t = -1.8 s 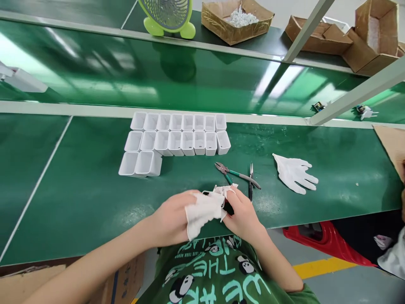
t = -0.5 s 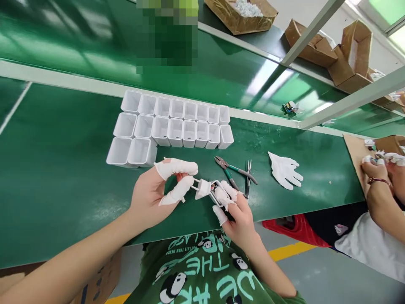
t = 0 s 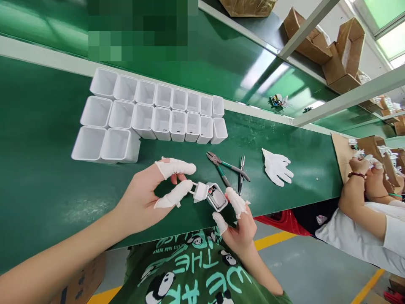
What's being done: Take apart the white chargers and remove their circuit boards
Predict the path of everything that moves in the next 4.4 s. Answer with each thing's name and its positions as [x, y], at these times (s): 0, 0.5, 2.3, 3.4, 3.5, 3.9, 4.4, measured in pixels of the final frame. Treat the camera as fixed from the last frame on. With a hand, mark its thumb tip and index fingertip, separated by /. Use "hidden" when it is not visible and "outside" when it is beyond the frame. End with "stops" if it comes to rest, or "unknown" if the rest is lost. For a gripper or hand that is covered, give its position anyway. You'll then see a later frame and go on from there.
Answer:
white charger with loose plug cap: [214, 197] [214, 194] [206, 195] [294, 94] [297, 90] [276, 93] [276, 82]
white charger shell: [178, 126] [178, 126] [178, 126] [178, 126] [178, 126] [178, 126] [183, 145]
circuit board with white plug cap: [308, 110] [308, 110] [308, 110] [308, 110] [308, 110] [308, 110] [302, 75]
left hand: [186, 181]/[196, 171] [191, 181]/[201, 174] [177, 213]/[191, 178] [188, 200]/[206, 182] [190, 186]/[206, 166] [188, 161]/[197, 139] [185, 164]/[195, 160]
right hand: [217, 213]/[231, 195] [215, 207]/[220, 194] [216, 204]/[225, 186] [282, 111]/[308, 89] [285, 106]/[305, 87] [252, 95]/[260, 90] [273, 86]/[273, 81]

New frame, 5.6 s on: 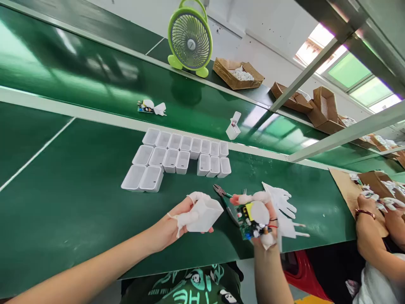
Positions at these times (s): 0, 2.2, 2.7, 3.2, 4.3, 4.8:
white charger shell: [205, 215] [195, 232] [194, 231] [201, 234] [199, 223] [193, 221]
circuit board with white plug cap: [256, 220] hidden hidden [204, 247] [198, 223] [190, 222]
left hand: [197, 212]/[212, 200] [198, 202]/[204, 218] [199, 201]/[206, 218] unknown

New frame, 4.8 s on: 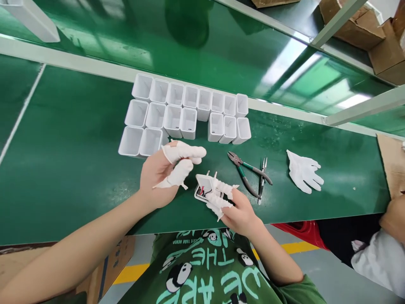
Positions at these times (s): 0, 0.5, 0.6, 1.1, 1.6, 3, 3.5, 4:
white charger shell: [208, 190] [235, 189] [235, 188] [232, 188] [229, 200] [235, 202] [233, 198] [260, 175]
circuit board with white plug cap: [205, 191] [228, 184] [229, 184] [227, 185] hidden [234, 202] [226, 196] [246, 175]
left hand: [189, 161]/[205, 150] [180, 154]/[197, 156] [183, 155]/[199, 156] [201, 164]/[213, 171] [222, 218]/[231, 173] unknown
right hand: [214, 202]/[210, 205] [231, 200]/[230, 202] [232, 198]/[230, 203] [232, 202]/[235, 186] [242, 199]/[221, 181] [246, 208]/[244, 188] [246, 207]/[243, 217] [266, 177]/[267, 159]

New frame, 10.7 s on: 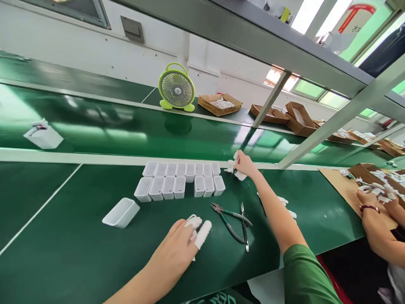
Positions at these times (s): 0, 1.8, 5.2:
white charger shell: [192, 232] [204, 246] [201, 253]
circuit board with white plug cap: [236, 169] [224, 236] [213, 240]
left hand: [183, 236]/[208, 221] [212, 255]/[211, 218] [206, 258]/[207, 230]
right hand: [237, 162]/[238, 157] [229, 231]/[221, 225] [223, 247]/[219, 237]

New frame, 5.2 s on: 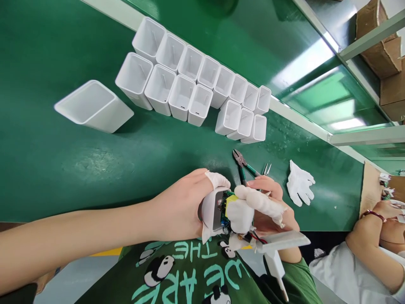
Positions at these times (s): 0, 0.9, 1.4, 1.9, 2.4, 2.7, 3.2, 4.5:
white charger shell: [213, 211] [212, 211] [213, 212] [212, 213] [212, 209] [216, 226] [232, 204] [220, 196]
circuit board with white plug cap: [238, 215] [234, 212] [230, 212] [226, 212] [222, 212] [215, 244] [230, 204] [219, 197]
left hand: [216, 216]/[229, 190] [216, 216]/[230, 191] [214, 218]/[228, 188] [211, 217]/[227, 191] [221, 216]/[228, 189] [212, 245]/[236, 210] [220, 210]/[250, 188] [226, 184]/[256, 185]
right hand: [250, 230]/[246, 211] [241, 219]/[243, 213] unknown

